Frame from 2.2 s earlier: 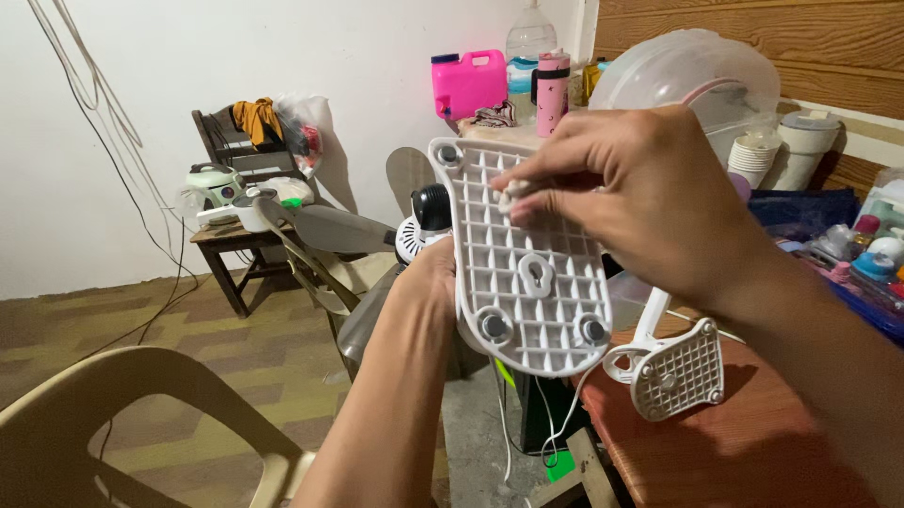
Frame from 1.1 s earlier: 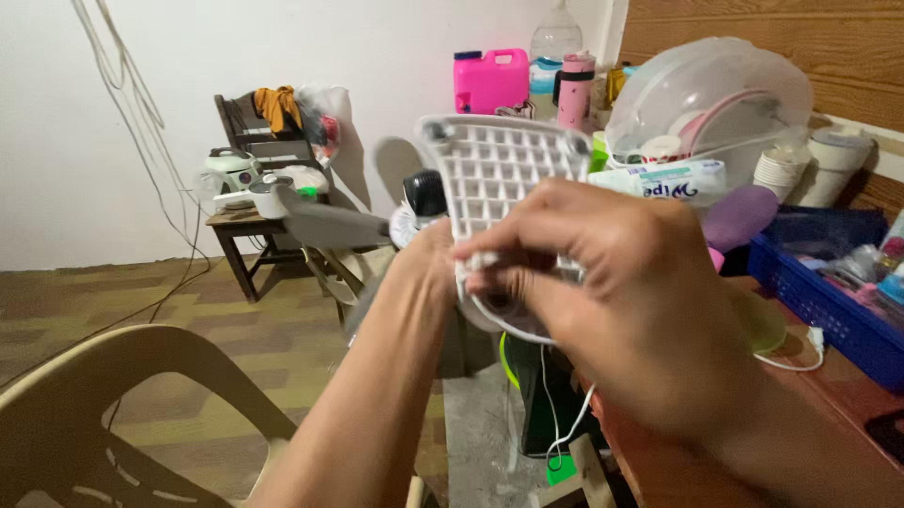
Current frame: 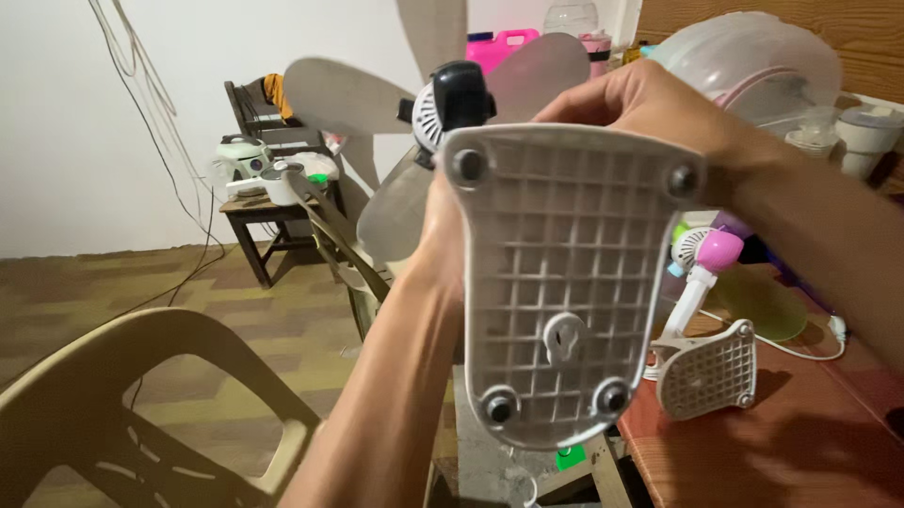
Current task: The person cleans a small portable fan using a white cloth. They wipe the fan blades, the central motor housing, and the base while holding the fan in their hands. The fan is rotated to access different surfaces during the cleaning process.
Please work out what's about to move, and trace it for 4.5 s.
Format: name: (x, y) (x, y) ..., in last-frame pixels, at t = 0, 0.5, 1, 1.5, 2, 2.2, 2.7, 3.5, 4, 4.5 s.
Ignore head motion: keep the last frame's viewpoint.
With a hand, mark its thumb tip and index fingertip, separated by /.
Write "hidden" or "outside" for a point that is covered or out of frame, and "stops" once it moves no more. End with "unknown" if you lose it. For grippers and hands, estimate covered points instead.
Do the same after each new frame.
white clip fan with grey blades: (487, 198) (488, 181) (515, 191) (502, 185) (511, 191) (500, 191) (506, 191) (499, 195) (498, 177) (496, 186)
small white cloth: hidden hidden (543, 29) (548, 75) (528, 122) (517, 161) (548, 134) (497, 183) (508, 162) (521, 138)
left hand: (474, 116)/(521, 134) (456, 155)/(518, 167) (504, 134)/(540, 207) (508, 167)/(522, 241) (527, 188)/(508, 252) (512, 198)/(509, 269) (508, 191)/(515, 267) (423, 154)/(516, 201) (404, 143)/(504, 209) (476, 147)/(514, 219)
right hand: (548, 156)/(530, 141) (523, 191)/(511, 181) (553, 38)/(555, 32) (556, 67)/(552, 64) (523, 137)/(522, 113) (529, 167)/(519, 149) (537, 149)/(533, 133) (497, 189)/(485, 178) (488, 231)/(471, 217) (536, 149)/(528, 143)

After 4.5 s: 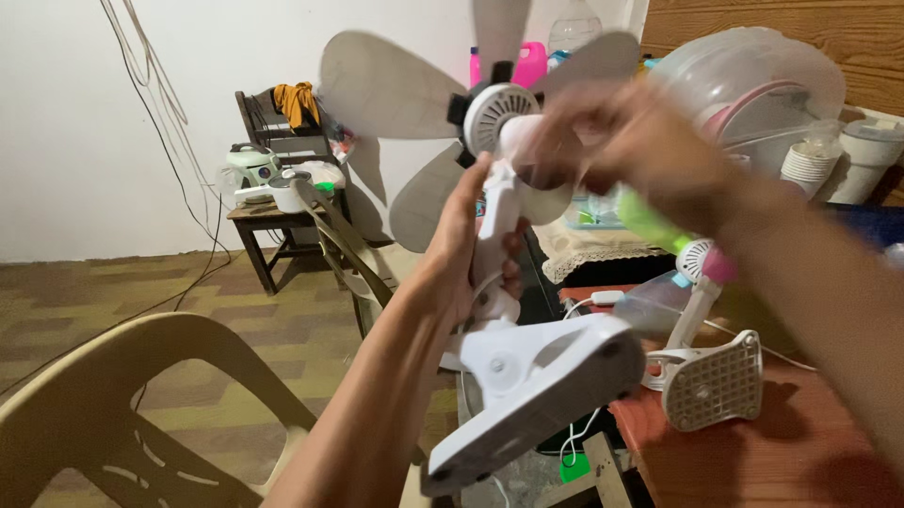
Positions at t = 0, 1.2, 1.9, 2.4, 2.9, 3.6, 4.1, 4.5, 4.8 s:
white clip fan with grey blades: (500, 198) (462, 207) (445, 195) (489, 193) (496, 202) (513, 209) (501, 212) (495, 208) (487, 191)
small white cloth: (525, 152) (491, 128) (475, 120) (455, 106) (474, 151) (513, 123) (537, 116) (596, 151) (688, 139)
left hand: (480, 160)/(518, 231) (402, 146)/(475, 190) (399, 138)/(459, 178) (449, 133)/(490, 195) (461, 144)/(496, 184) (501, 189)/(519, 217) (494, 189)/(504, 221) (468, 176)/(500, 204) (490, 151)/(505, 195)
right hand: (540, 162)/(532, 157) (490, 140)/(481, 124) (477, 131)/(470, 121) (447, 109)/(446, 94) (481, 150)/(474, 132) (509, 132)/(509, 116) (532, 115)/(533, 103) (588, 152)/(587, 146) (710, 117)/(683, 123)

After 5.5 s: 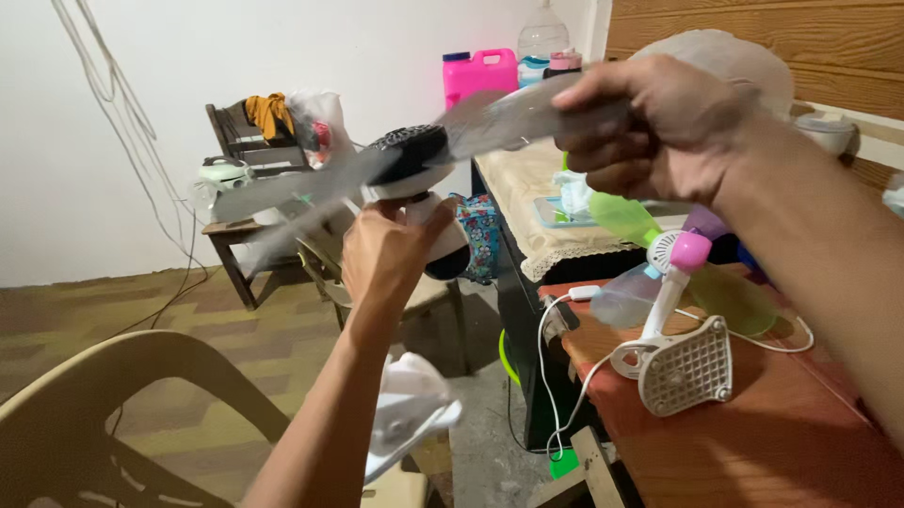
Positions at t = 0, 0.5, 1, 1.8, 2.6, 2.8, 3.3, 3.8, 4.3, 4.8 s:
white clip fan with grey blades: (414, 190) (427, 206) (433, 225) hidden hidden hidden hidden hidden hidden hidden
small white cloth: hidden hidden hidden (480, 129) (630, 270) (625, 259) (593, 146) (462, 116) (424, 151) (461, 145)
left hand: (451, 206)/(407, 205) (412, 203)/(428, 214) (425, 226)/(428, 215) unknown
right hand: (560, 97)/(618, 105) (617, 78)/(591, 97) (547, 107)/(600, 133) (477, 110)/(461, 125) (597, 255)/(608, 264) (614, 238)/(601, 244) (602, 141)/(579, 152) (447, 116)/(441, 106) (425, 157)/(414, 149) (480, 142)/(448, 127)

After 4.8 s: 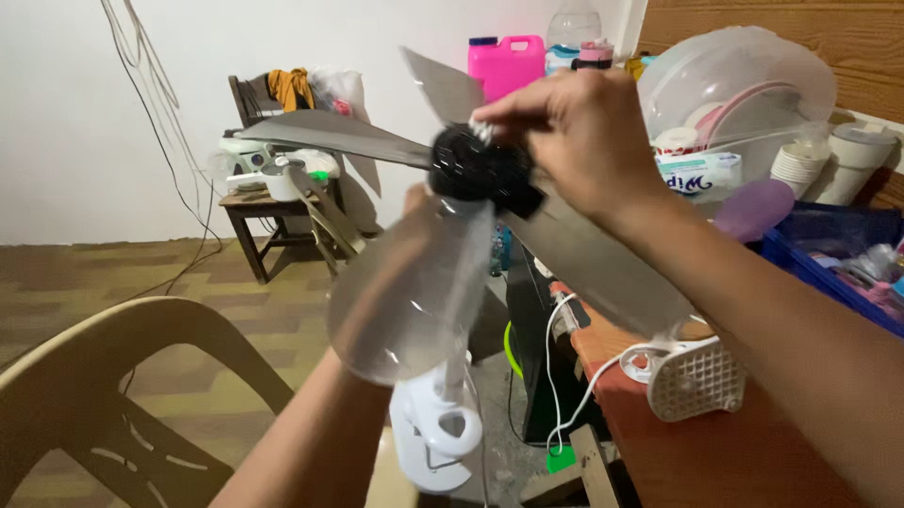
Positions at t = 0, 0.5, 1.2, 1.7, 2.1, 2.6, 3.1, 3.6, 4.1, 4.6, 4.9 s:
small white cloth: (483, 130) (441, 141) (449, 132) (454, 125) (496, 108) (508, 73) (473, 143) (466, 176) (447, 199) (552, 194) (548, 192)
right hand: (503, 127)/(471, 110) (486, 159)/(465, 147) (477, 122)/(453, 118) (487, 118)/(461, 108) (513, 102)/(484, 85) (522, 76)/(509, 45) (503, 128)/(498, 107) (498, 177)/(478, 156) (487, 197)/(447, 197) (526, 139)/(519, 180) (482, 190)/(465, 178)

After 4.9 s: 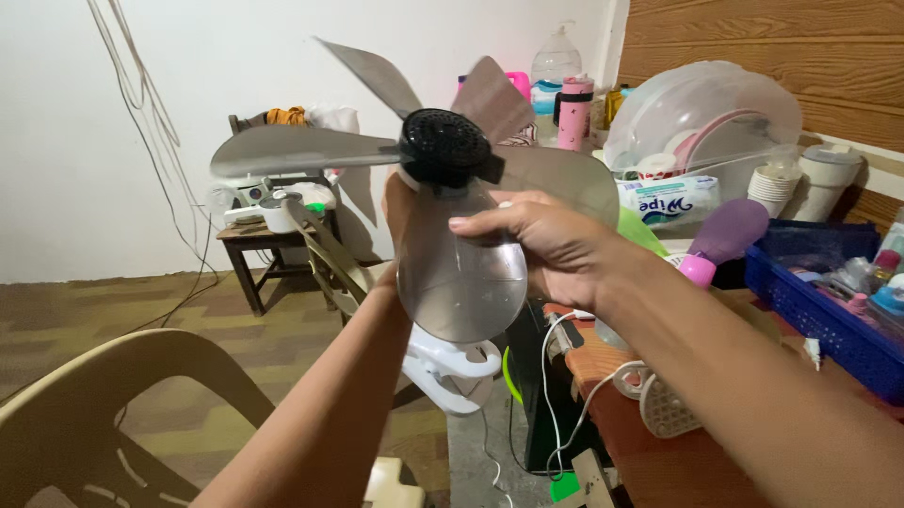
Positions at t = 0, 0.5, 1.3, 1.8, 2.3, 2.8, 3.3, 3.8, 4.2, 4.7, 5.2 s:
white clip fan with grey blades: (445, 181) (451, 211) (416, 155) (402, 193) (410, 217) (409, 225) (412, 266) (412, 253) (391, 239) (397, 230) (412, 199)
small white cloth: (526, 224) (518, 221) (516, 207) (539, 212) (501, 188) (398, 144) (361, 218) (409, 191) (415, 203) (385, 212) (445, 125)
right hand: (464, 224)/(449, 212) (476, 238)/(451, 224) (467, 225)/(481, 224) (538, 177)/(526, 201) (482, 153)/(471, 188) (391, 146)/(387, 117) (374, 215)/(368, 197) (387, 204)/(394, 176) (421, 206)/(415, 194) (389, 211)/(384, 189) (455, 115)/(445, 127)

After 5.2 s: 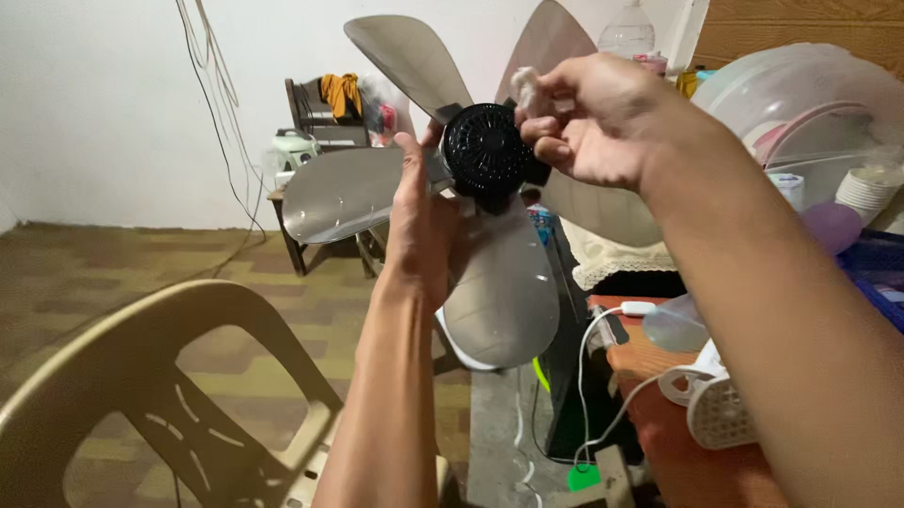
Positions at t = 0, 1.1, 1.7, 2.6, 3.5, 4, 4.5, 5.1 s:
white clip fan with grey blades: (484, 167) (510, 213) (444, 257) (314, 291) (336, 404) (349, 501) outside outside
small white cloth: (528, 90) (519, 161) (452, 202) (325, 238) (344, 367) outside outside outside
left hand: (397, 138)/(445, 120) (418, 179)/(475, 160) (338, 237)/(400, 209) (204, 251)/(304, 227) (236, 368)/(335, 334) (235, 476)/(337, 420) outside outside
right hand: (541, 81)/(528, 92) (526, 146)/(510, 140) (455, 178)/(438, 173) (308, 259)/(313, 210) (330, 374)/(332, 338) (334, 504)/outside outside outside

